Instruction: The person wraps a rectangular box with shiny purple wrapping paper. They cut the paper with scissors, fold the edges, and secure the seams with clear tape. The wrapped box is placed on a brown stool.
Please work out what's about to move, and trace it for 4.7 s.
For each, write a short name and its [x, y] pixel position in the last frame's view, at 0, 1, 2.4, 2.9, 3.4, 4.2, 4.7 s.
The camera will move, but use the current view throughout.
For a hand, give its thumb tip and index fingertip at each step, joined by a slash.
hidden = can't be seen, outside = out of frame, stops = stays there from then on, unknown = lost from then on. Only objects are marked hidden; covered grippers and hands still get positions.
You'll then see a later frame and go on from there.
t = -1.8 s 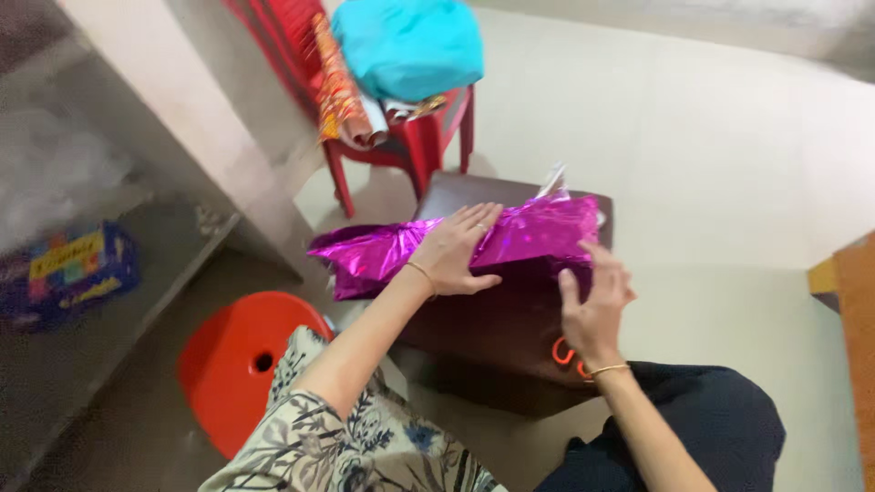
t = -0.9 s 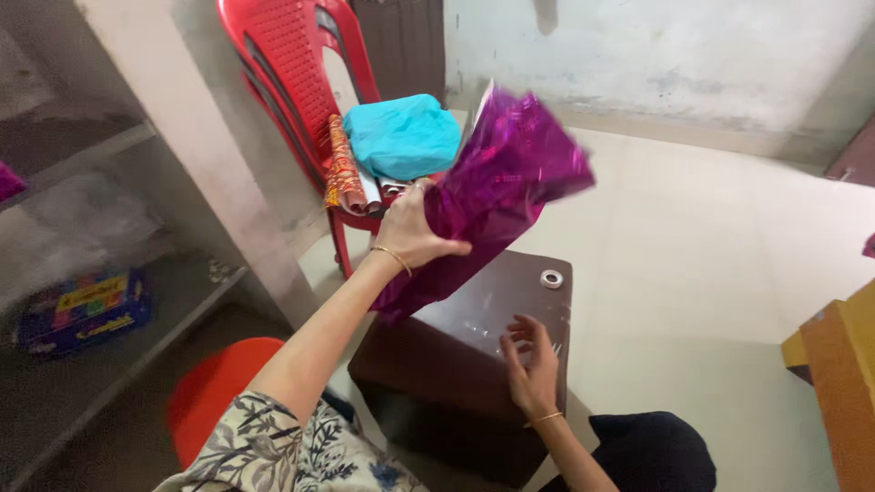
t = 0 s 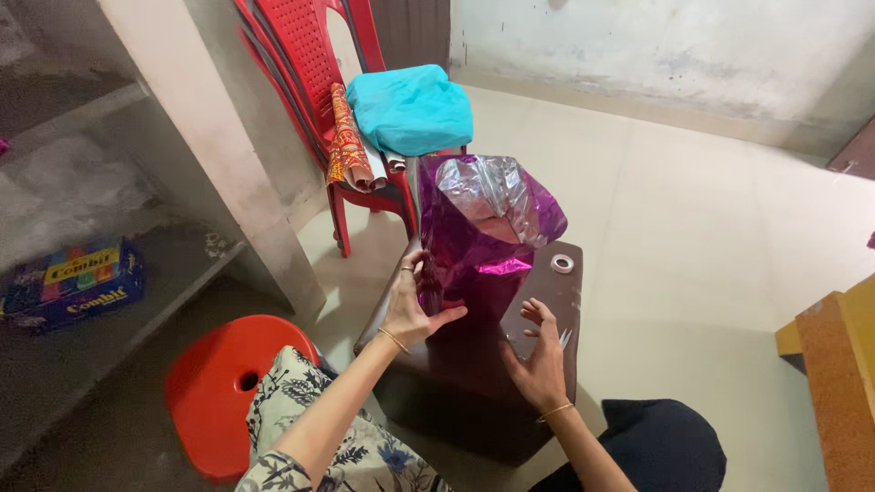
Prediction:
box wrapped in shiny purple paper: [473, 257] [483, 287] [495, 302] [490, 295] [488, 293] [481, 296] [483, 299]
left hand: [463, 310]/[427, 252] [456, 329]/[431, 243] [444, 224]/[443, 207] [422, 258]/[397, 231] [471, 301]/[435, 259] [490, 318]/[461, 263] [495, 321]/[463, 255]
right hand: [502, 344]/[533, 297] [564, 240]/[581, 218] [570, 243]/[583, 199] [618, 241]/[630, 210] [539, 300]/[567, 247] [499, 305]/[492, 261] [477, 233]/[500, 239]

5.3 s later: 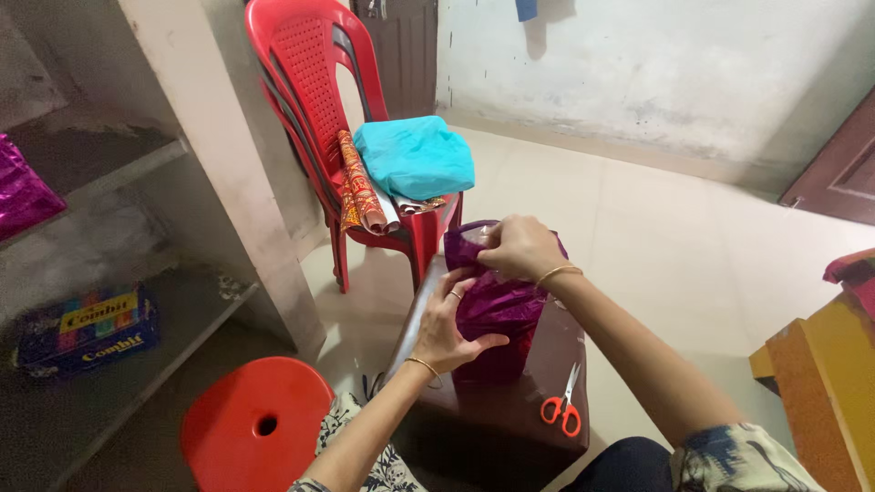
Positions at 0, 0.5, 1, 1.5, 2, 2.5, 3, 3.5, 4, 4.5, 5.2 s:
left hand: [507, 341]/[474, 280] [507, 343]/[479, 281] [509, 347]/[489, 283] [509, 348]/[495, 280] [508, 345]/[494, 280] [501, 338]/[482, 274] [495, 324]/[474, 268] [488, 315]/[465, 277] [460, 293]/[441, 262] [465, 269]/[461, 256] [448, 275]/[469, 265]
right hand: [484, 257]/[491, 255] [481, 255]/[486, 244] [475, 254]/[488, 243] [509, 239]/[490, 219] [511, 255]/[517, 216] [517, 250]/[519, 216] [496, 302]/[528, 280] [499, 270]/[488, 261] [506, 218]/[511, 212] [490, 247]/[502, 248] [485, 233]/[513, 251]

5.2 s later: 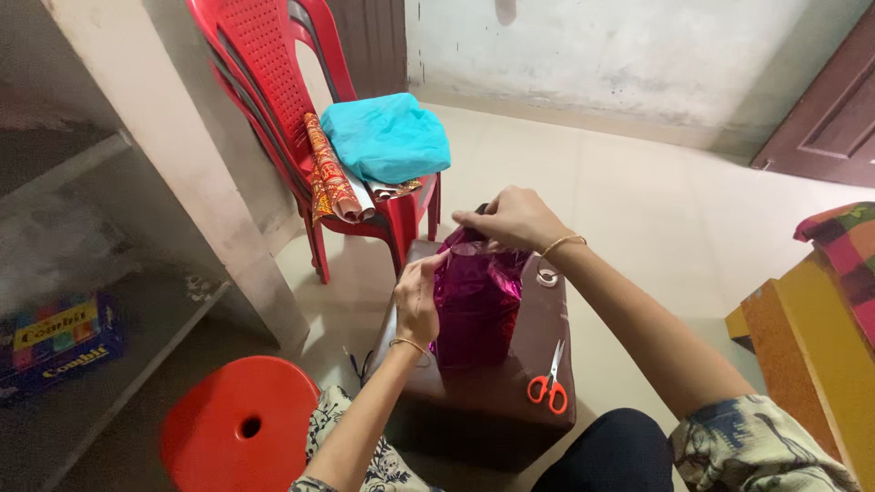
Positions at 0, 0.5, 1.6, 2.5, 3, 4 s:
left hand: [424, 264]/[445, 252] [426, 277]/[440, 254] [459, 271]/[458, 259] [456, 260]/[459, 252] stops
right hand: [459, 219]/[489, 235] [475, 237]/[484, 221] [491, 223]/[502, 195] [469, 251]/[466, 243] [500, 225]/[498, 220] [488, 236]/[486, 232]

